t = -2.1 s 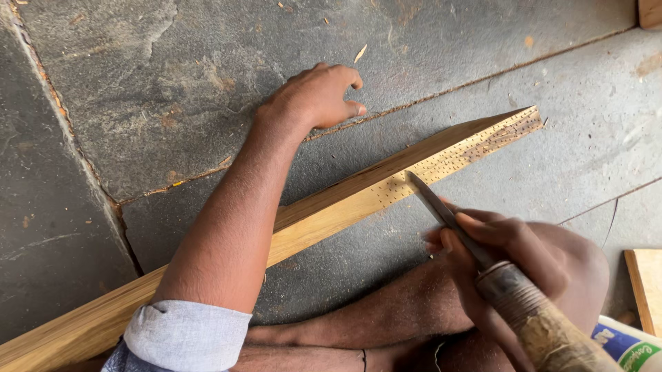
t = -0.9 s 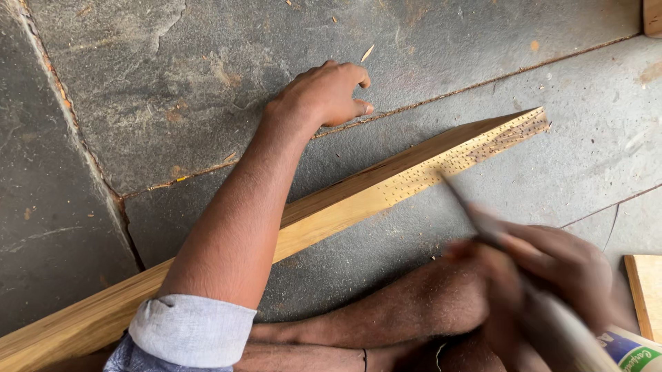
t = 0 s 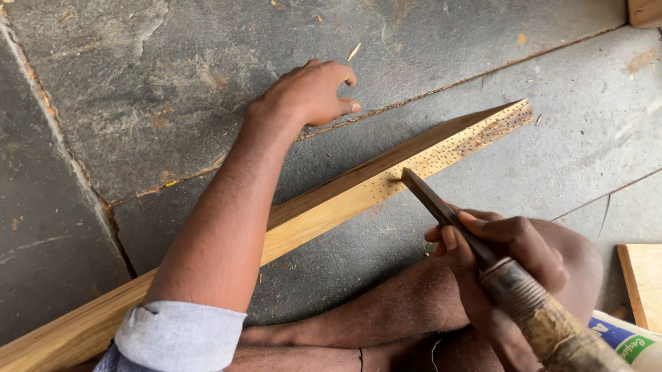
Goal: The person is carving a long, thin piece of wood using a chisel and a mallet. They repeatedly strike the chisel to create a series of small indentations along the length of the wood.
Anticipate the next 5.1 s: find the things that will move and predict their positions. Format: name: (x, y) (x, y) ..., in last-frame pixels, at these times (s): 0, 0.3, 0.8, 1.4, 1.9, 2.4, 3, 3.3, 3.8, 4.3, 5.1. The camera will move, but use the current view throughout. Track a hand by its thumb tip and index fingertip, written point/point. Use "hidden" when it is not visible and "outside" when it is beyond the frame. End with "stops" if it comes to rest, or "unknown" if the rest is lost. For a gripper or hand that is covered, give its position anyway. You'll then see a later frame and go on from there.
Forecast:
wooden-handled chisel: (507, 283) (546, 303) (538, 302) outside outside outside (515, 305) (596, 298) (520, 317) (504, 303) (545, 329)
long wooden plank with indentations: (284, 225) (284, 225) (284, 225) (258, 304) (267, 287) (311, 230) stops
left hand: (356, 109)/(347, 80) (356, 107)/(348, 78) (389, 91)/(388, 61) (329, 277)/(338, 239) (347, 255)/(379, 213) (402, 75)/(390, 41) (386, 117)/(376, 90) (384, 120)/(374, 92) (382, 121)/(373, 93) (376, 125)/(366, 100) (374, 119)/(364, 94)
right hand: (445, 247)/(463, 239) (483, 241)/(503, 237) (516, 236)/(515, 231) (565, 314)/(629, 301) outside/(584, 365) (549, 298)/(556, 301) (478, 249)/(490, 253) (504, 269)/(497, 245) (502, 259)/(496, 223) (478, 243)/(482, 234) (476, 251)/(487, 241)

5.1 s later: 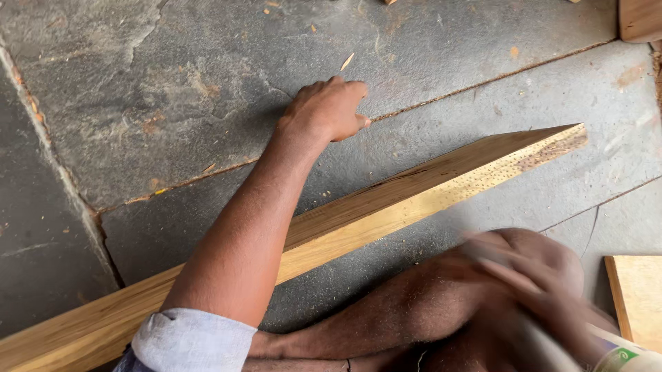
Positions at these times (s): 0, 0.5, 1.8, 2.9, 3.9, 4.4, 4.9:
wooden-handled chisel: (528, 333) (502, 318) (533, 304) (509, 291) (574, 320) (517, 310) (537, 298)
right hand: (465, 259)/(475, 249) (472, 258)/(481, 248) (488, 254)/(501, 250) (499, 254)/(501, 236) (490, 266)/(485, 254) (475, 257)/(480, 243) (478, 256)/(492, 240)

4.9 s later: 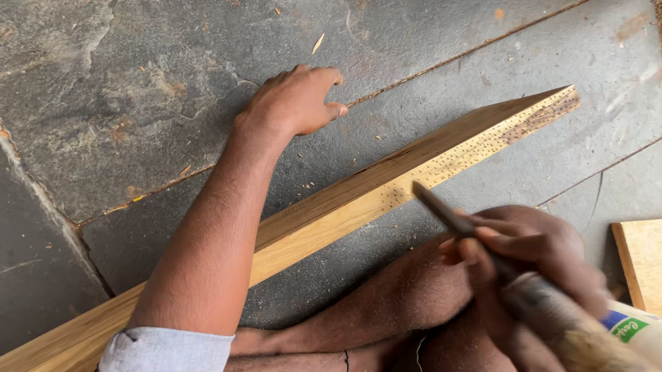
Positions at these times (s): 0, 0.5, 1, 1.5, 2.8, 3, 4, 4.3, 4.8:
wooden-handled chisel: (528, 291) (572, 304) (596, 306) (513, 288) (541, 310) (528, 308) (595, 313) (510, 267) (564, 296)
right hand: (465, 247)/(478, 230) (487, 251)/(516, 228) (465, 251)/(481, 230) (468, 248)/(484, 230) (497, 253)/(518, 245) (494, 258)/(512, 258) (471, 223)/(488, 213) (465, 209)/(483, 208) (478, 227)/(499, 215)

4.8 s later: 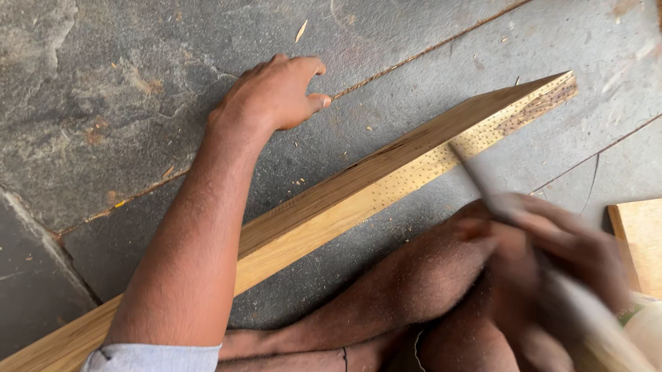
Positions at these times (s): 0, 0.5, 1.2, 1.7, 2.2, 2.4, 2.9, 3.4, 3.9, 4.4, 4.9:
wooden-handled chisel: (559, 289) (595, 284) (586, 303) (540, 282) (555, 280) (585, 287) (534, 291) (546, 302) (584, 309) (571, 318) (516, 354)
long wooden plank with indentations: (293, 224) (293, 224) (293, 224) (293, 224) (293, 224) (293, 224) (293, 224) (293, 224) (293, 224) (293, 224) (198, 288)
left hand: (324, 102)/(316, 70) (327, 103)/(319, 72) (328, 102)/(320, 70) (327, 103)/(319, 70) (327, 103)/(318, 70) (326, 102)/(319, 70) (328, 102)/(319, 69) (327, 104)/(318, 70) (325, 99)/(316, 63) (347, 214)/(342, 135) (256, 293)/(243, 239)
right hand: (468, 220)/(489, 207) (516, 221)/(531, 225) (479, 236)/(496, 231) (484, 240)/(495, 233) (496, 230)/(516, 234) (536, 221)/(555, 221) (480, 248)/(492, 241) (491, 246)/(509, 257) (543, 244)/(556, 255) (565, 271)/(567, 255) (490, 291)/(501, 284)

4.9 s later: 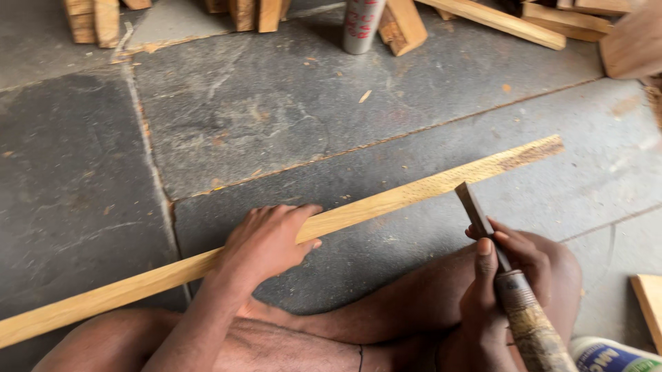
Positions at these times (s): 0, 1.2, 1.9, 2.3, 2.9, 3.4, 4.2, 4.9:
wooden-handled chisel: (513, 287) (550, 289) (568, 295) (565, 292) (555, 298) (476, 295) (478, 291) (466, 234)
long wooden plank with indentations: (279, 238) (310, 222) (337, 219) (330, 223) (328, 232) (293, 232) (281, 231) (281, 232)
left hand: (317, 249)/(313, 214) (411, 198)/(417, 190) (424, 196)/(425, 194) (423, 197)/(424, 192) (426, 187)/(426, 172) (317, 252)/(300, 198) (317, 245)/(310, 191) (327, 235)/(330, 195)
right hand: (489, 235)/(500, 235) (518, 229)/(522, 222) (531, 233)/(531, 234) (528, 232)/(528, 234) (518, 238)/(520, 241) (441, 247)/(441, 237) (437, 247)/(449, 242) (409, 219)/(415, 201)

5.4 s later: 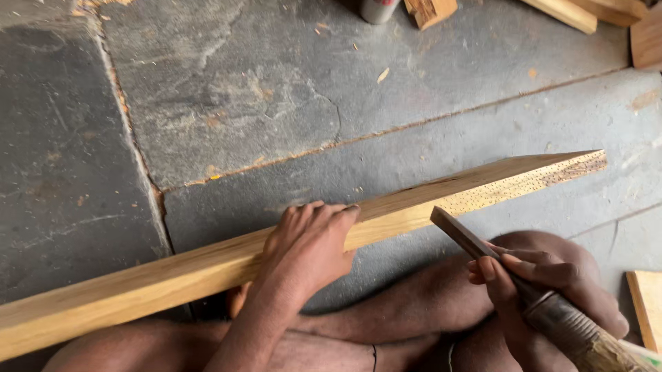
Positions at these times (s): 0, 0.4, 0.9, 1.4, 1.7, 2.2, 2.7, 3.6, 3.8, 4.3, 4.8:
wooden-handled chisel: (548, 312) (566, 343) (564, 362) (590, 371) (549, 351) (533, 346) (557, 349) (563, 334) (564, 346) (538, 339) (551, 349)
long wooden plank with indentations: (305, 243) (315, 249) (318, 259) (338, 263) (338, 260) stops
left hand: (340, 252)/(347, 215) (333, 265)/(349, 224) (353, 269)/(361, 252) (361, 272)/(362, 242) (362, 268)/(360, 244) (363, 266)/(366, 239) (363, 273)/(365, 240) (359, 265)/(363, 239) (362, 266)/(363, 241) stops
right hand: (479, 263)/(490, 266) (508, 294)/(530, 298) (507, 310)/(529, 310) (532, 310)/(554, 315) (500, 300)/(523, 306) (490, 294)/(503, 295) (523, 300)/(526, 298) (580, 314)/(554, 292) (515, 277)/(510, 267) (493, 280)/(502, 275) (532, 303)/(533, 287)

